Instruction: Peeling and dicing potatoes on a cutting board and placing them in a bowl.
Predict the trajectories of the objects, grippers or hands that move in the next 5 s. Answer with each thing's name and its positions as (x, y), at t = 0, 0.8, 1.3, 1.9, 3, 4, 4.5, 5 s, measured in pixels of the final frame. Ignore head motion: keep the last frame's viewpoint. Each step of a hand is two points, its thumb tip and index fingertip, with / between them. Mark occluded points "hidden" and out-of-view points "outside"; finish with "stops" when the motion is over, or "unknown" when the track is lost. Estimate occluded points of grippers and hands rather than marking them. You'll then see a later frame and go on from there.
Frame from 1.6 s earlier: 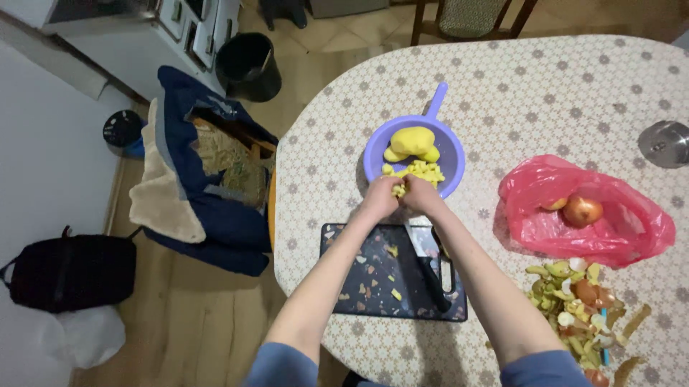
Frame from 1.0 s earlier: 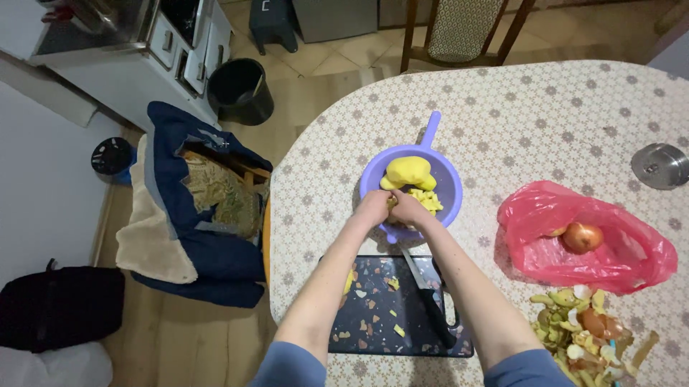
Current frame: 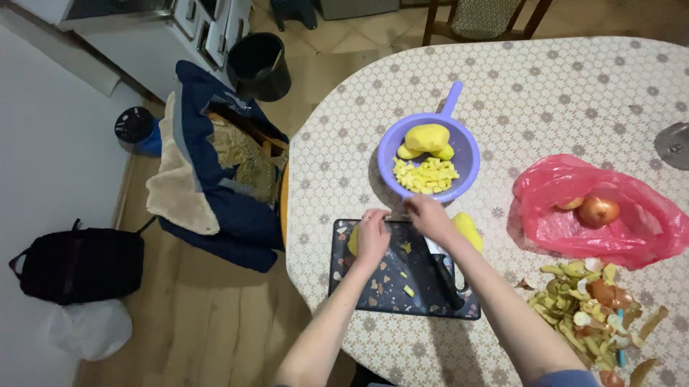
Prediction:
left hand: (380, 222)/(391, 215) (383, 277)/(391, 270) (385, 287)/(393, 281) (385, 289)/(392, 282) (387, 262)/(394, 254) (365, 261)/(342, 238) (360, 255)/(349, 238) (362, 251)/(349, 239)
right hand: (407, 212)/(403, 205) (398, 299)/(396, 274) (403, 304)/(402, 301) (400, 302)/(403, 290) (424, 170)/(419, 169) (369, 244)/(348, 227) (364, 248)/(350, 232) (356, 254)/(349, 236)

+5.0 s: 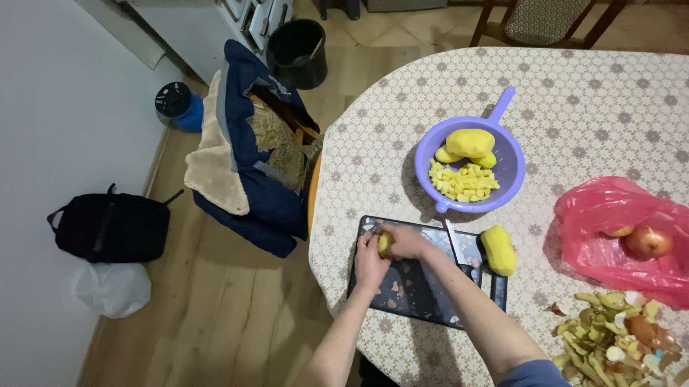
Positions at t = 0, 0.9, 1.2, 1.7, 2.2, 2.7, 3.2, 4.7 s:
large peeled potato: (498, 250) (498, 250) (498, 250) (498, 250) (498, 250) (498, 241) (492, 240) (437, 267)
small peeled potato piece: (384, 243) (450, 194) (479, 183) (481, 185) (487, 185) stops
left hand: (389, 250)/(377, 236) (440, 215)/(442, 189) (469, 198)/(472, 179) (446, 193)/(457, 185) (393, 209)/(398, 202) (418, 249)/(423, 243) (429, 269)/(433, 264) (445, 282)/(424, 248)
right hand: (383, 253)/(378, 233) (439, 204)/(443, 187) (475, 181)/(483, 169) (493, 182)/(488, 168) (491, 215)/(493, 205) (489, 256)/(521, 229) (489, 258)/(512, 234) (467, 296)/(482, 278)

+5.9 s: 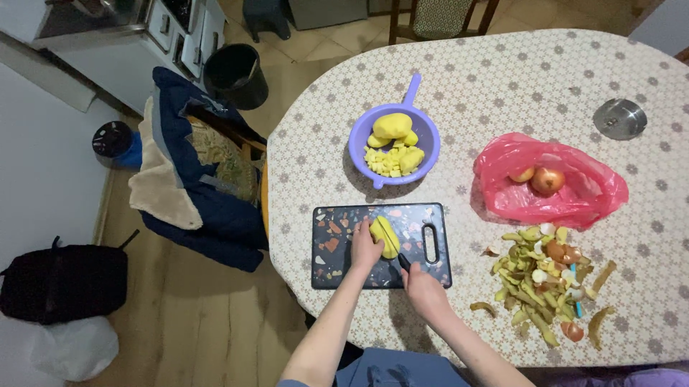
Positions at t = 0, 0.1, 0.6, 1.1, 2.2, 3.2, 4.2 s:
black-handled kitchen knife: (396, 249) (395, 249) (392, 238) (391, 243) (397, 254) (402, 270) (415, 234)
left hand: (381, 240)/(372, 222) (381, 241)/(372, 225) (381, 238)/(373, 220) (381, 243)/(377, 221) (380, 242)/(386, 225) stops
right hand: (403, 272)/(412, 277) (399, 269)/(409, 276) (396, 254)/(407, 260) (394, 255)/(406, 262) (396, 273)/(407, 280) (405, 295)/(415, 298) (417, 256)/(425, 240)

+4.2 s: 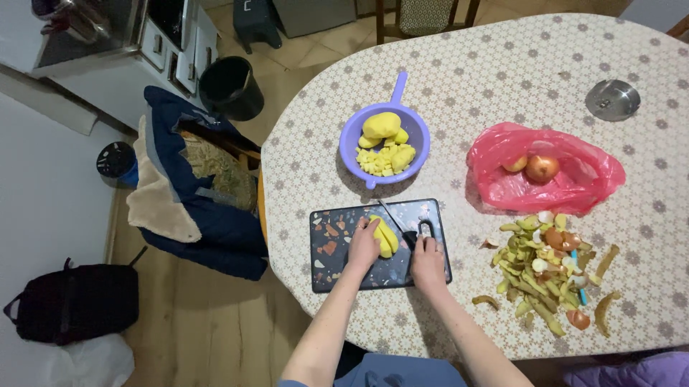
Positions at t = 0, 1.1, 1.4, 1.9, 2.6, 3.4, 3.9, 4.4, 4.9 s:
black-handled kitchen knife: (404, 231) (386, 219) stops
large peeled potato: (384, 236) (383, 236) (384, 235) (384, 235) (379, 232) (379, 230) (367, 223) (368, 231) (373, 237)
left hand: (378, 241)/(378, 221) (378, 241)/(377, 220) (379, 239)/(378, 219) (379, 238)/(378, 219) (382, 235)/(369, 217) (342, 227)/(354, 225) (360, 236)/(345, 218) (362, 238)/(347, 229) (357, 239)/(344, 231)
right hand: (414, 253)/(422, 236) (414, 218)/(419, 216) (389, 177)/(393, 173) (391, 204)/(391, 200) (381, 239)/(386, 226) (386, 218)/(380, 225) (369, 232)/(374, 216) (367, 248)/(376, 227) (398, 250)/(405, 237)

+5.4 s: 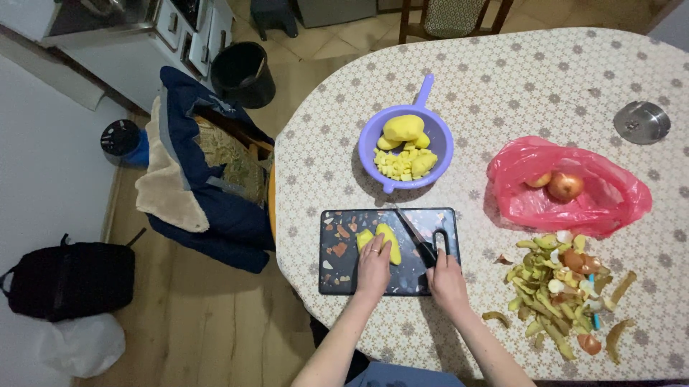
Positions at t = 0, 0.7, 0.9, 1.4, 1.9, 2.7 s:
black-handled kitchen knife: (420, 241) (413, 275) (415, 278) (410, 269) (403, 249) (421, 298)
right hand: (431, 269)/(439, 252) (413, 281)/(419, 267) (414, 282)/(418, 270) (407, 277)/(415, 281) (402, 267)/(411, 269) (428, 317)/(438, 322)

